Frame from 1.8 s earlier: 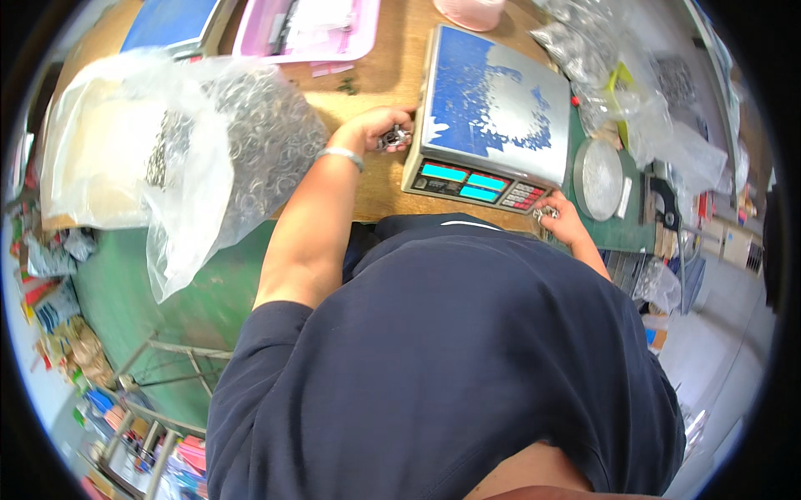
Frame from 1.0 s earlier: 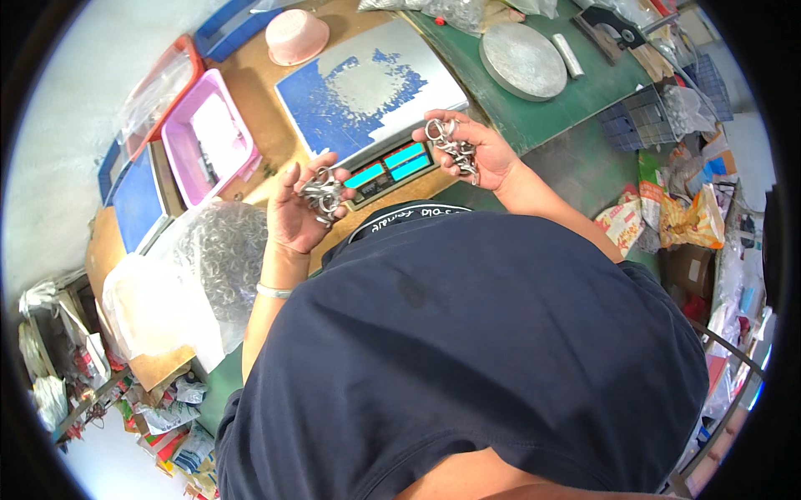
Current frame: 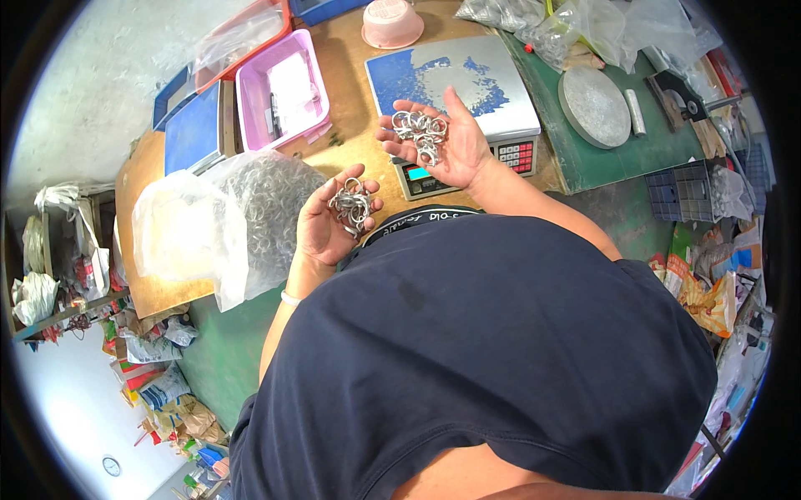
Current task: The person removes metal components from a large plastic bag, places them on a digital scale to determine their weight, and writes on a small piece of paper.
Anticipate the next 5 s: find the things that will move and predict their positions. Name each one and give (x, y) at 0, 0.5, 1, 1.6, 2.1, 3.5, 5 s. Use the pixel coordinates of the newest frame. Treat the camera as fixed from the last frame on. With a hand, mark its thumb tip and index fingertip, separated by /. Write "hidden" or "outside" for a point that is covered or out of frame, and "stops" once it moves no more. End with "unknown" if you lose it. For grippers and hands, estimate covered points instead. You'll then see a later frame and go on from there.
bunch of metal rings: (350, 206) (401, 189) (397, 172) (419, 181) (371, 181) (364, 206) (368, 203)
bunch of metal rings: (421, 134) (414, 128) (483, 88) (446, 138) (447, 141) (552, 209) (526, 196)
left hand: (329, 180)/(359, 168) (412, 154)/(414, 161) (403, 140)/(411, 144) (430, 140)/(449, 150) (335, 156)/(381, 139) (345, 177)/(375, 174) (351, 172)/(380, 173)
right hand: (449, 89)/(400, 104) (423, 101)/(401, 104) (476, 79)/(464, 72) (447, 115)/(431, 115) (455, 109)/(423, 113) (543, 194)/(537, 190) (527, 200)/(523, 197)

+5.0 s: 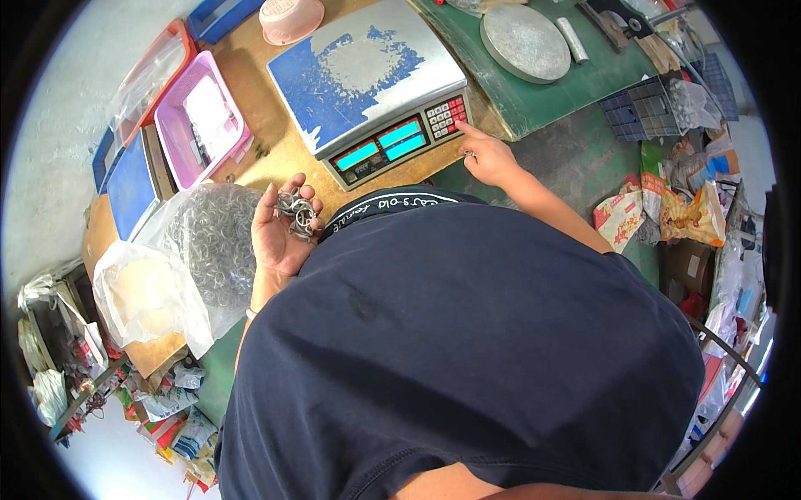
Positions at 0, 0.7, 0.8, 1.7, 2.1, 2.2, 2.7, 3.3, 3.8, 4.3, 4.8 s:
bunch of metal rings: (297, 212) (297, 216) (295, 216) (292, 232) (292, 227) (293, 224) (295, 223) (305, 211) (304, 219) stops
bunch of metal rings: (469, 154) (468, 142) (466, 138) (332, 67) (365, 51) (367, 48) (380, 46) stops
left hand: (271, 187)/(301, 177) (270, 189)/(300, 179) (267, 192)/(296, 182) (262, 209)/(289, 198) (264, 203)/(292, 192) (266, 201)/(293, 190) (268, 201)/(294, 190) (281, 190)/(307, 181) (278, 199)/(301, 188) unknown
right hand: (472, 157)/(468, 155) (462, 146)/(457, 147) (449, 124)/(441, 125) (336, 80)/(322, 62) (375, 67)/(352, 43) (383, 63)/(357, 38) (440, 34)/(427, 21) (445, 63)/(441, 55) (413, 44)/(401, 32) (420, 37)/(395, 32) (405, 68)/(394, 43)

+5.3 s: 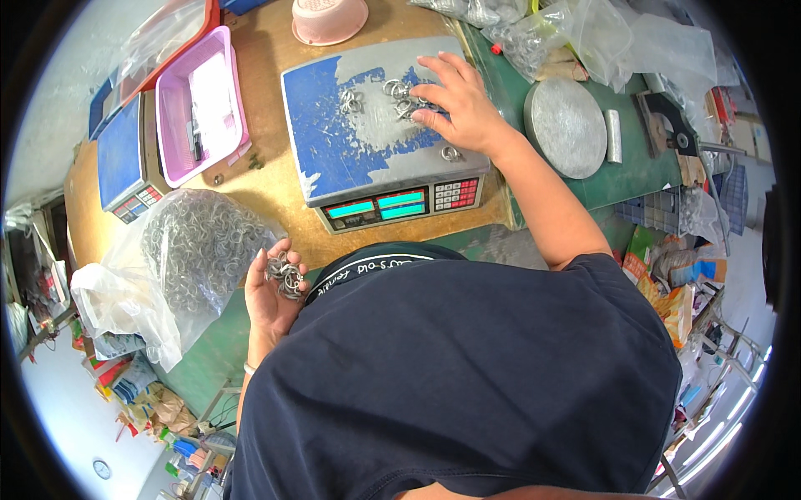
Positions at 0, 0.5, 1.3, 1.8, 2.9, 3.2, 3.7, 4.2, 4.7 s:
bunch of metal rings: (405, 99) (405, 99) (390, 91) (415, 100) stops
right hand: (420, 115)/(420, 94) (427, 96)/(415, 84) (395, 113)/(375, 107) (443, 75)/(427, 70) (432, 75)/(413, 69) (456, 70)/(442, 63) (451, 155)/(451, 114) (443, 124)/(439, 82) (428, 134)/(420, 104)

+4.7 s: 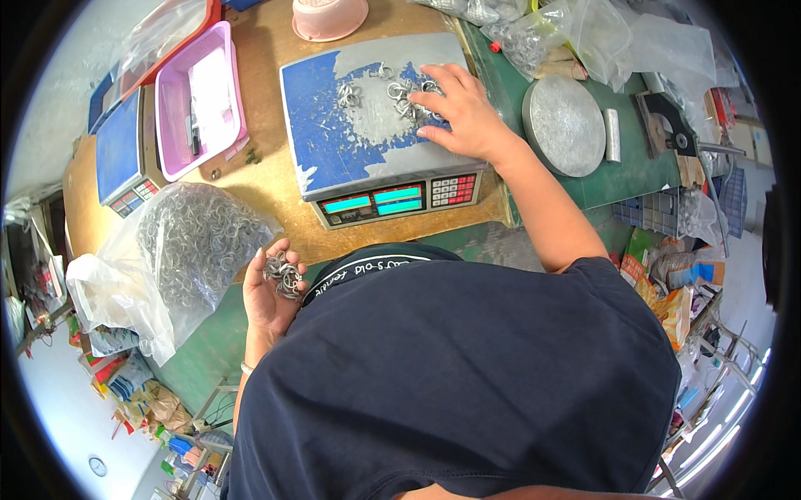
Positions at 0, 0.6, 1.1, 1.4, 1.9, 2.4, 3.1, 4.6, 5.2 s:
bunch of metal rings: (283, 275) (281, 275) (278, 279) (274, 278) (269, 266) (277, 260) (275, 262) (287, 267) (280, 268)
small handful of metal rings: hidden hidden hidden hidden (513, 117) hidden hidden (330, 247) (313, 230)
left hand: (258, 250)/(283, 243) (257, 252)/(281, 244) (253, 255)/(276, 247) (249, 255)/(273, 245) (247, 237)/(274, 231) (260, 230)/(290, 227) (258, 234)/(288, 231) (256, 236)/(298, 227) (253, 235)/(289, 234)
right hand: (425, 129)/(418, 99) (404, 114)/(396, 86) (357, 105)/(356, 95) (394, 80)/(395, 80) (523, 117)/(516, 96) (458, 227)/(452, 202) (444, 234)/(444, 197) (333, 260)/(308, 229) (295, 252)/(287, 225)

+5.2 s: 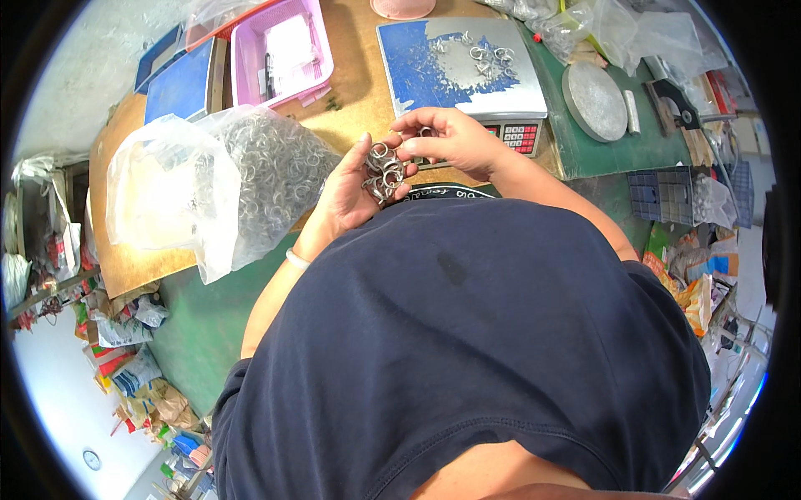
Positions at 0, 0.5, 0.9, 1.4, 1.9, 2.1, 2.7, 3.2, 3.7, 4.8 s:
bunch of metal rings: (383, 172) (384, 179) (377, 175) (365, 167) (369, 151) (366, 149) (351, 119) (353, 120) (340, 121) (341, 111)
small handful of metal rings: (425, 132) (407, 145) hidden hidden hidden hidden (405, 121) (413, 115) (395, 116) (391, 119)
left hand: (362, 134)/(397, 140) (363, 136)/(401, 147) (350, 143)/(387, 150) (344, 134)/(380, 144) (358, 132)/(378, 130) (350, 128)/(375, 127) (324, 106)/(349, 92) (326, 110)/(352, 98) (325, 113)/(350, 100) (324, 106)/(352, 88)
right hand: (408, 148)/(395, 132) (388, 166)/(380, 146) (379, 153)/(367, 137) (372, 142)/(371, 138) (382, 127)/(376, 122) (379, 124)/(375, 114) (383, 137)/(381, 115) (390, 132)/(390, 116) (399, 125)/(384, 100) (378, 129)/(377, 116)

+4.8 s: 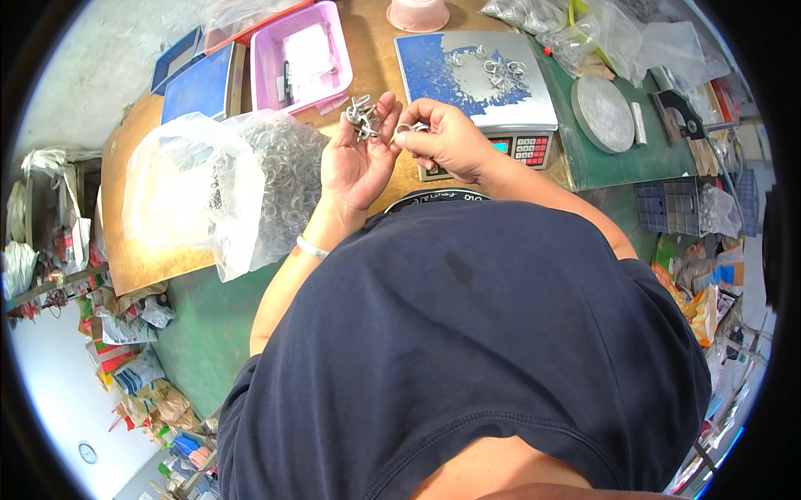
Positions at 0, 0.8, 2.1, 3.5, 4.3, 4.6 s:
bunch of metal rings: (363, 119) (371, 114) (379, 128) (366, 188) (364, 199) (375, 196)
small handful of metal rings: (412, 129) (424, 126) (460, 121) (489, 117) (483, 130) (542, 111)
left hand: (347, 114)/(374, 97) (360, 112)/(374, 101) (362, 112)/(376, 107) (358, 169)/(366, 166) (356, 178)/(363, 176) (367, 175)/(374, 173)
right hand: (399, 138)/(398, 126) (399, 125)/(397, 126) (454, 87)/(435, 96) (478, 125)/(473, 115) (487, 136)/(470, 122) (542, 117)/(527, 85)

